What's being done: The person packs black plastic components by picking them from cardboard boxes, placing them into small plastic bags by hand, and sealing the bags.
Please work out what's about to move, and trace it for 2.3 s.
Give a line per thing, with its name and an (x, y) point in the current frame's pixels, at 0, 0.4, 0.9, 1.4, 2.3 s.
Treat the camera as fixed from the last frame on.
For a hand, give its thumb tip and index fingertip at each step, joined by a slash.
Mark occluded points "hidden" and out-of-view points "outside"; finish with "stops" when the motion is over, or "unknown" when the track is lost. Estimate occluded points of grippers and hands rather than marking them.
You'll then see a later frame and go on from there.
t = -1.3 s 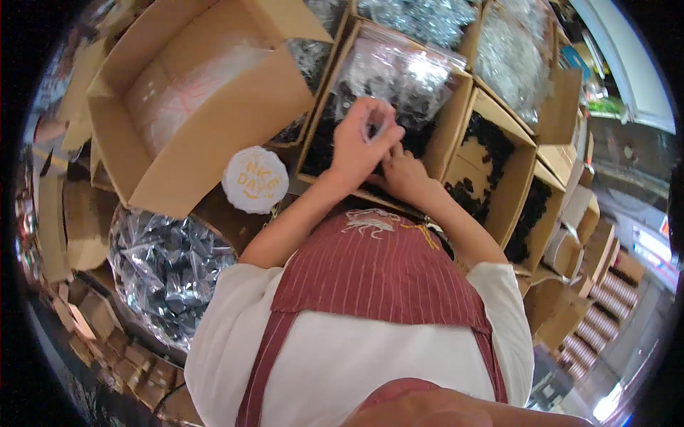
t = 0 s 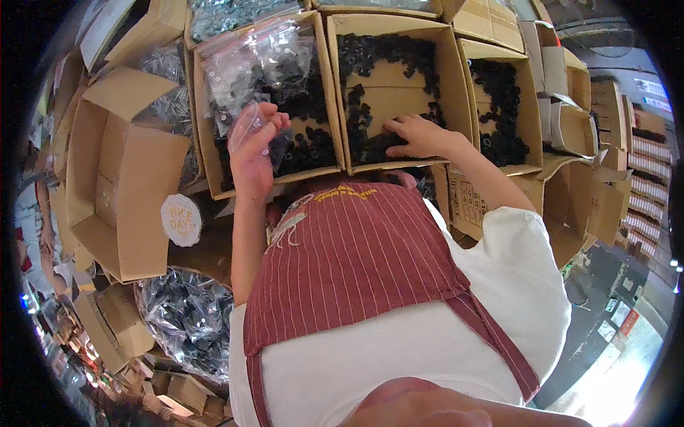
small clear zip bag: (256, 128) (311, 104) (375, 80) (392, 111) (400, 108)
left hand: (265, 127)/(269, 106) (338, 111)/(338, 91) (398, 86)/(397, 60) (401, 122)/(410, 95) (407, 123)/(419, 95)
right hand: (388, 152)/(385, 129) (429, 81)/(417, 86) (463, 76)/(428, 70) (444, 100)/(419, 74) (427, 72)/(400, 55)

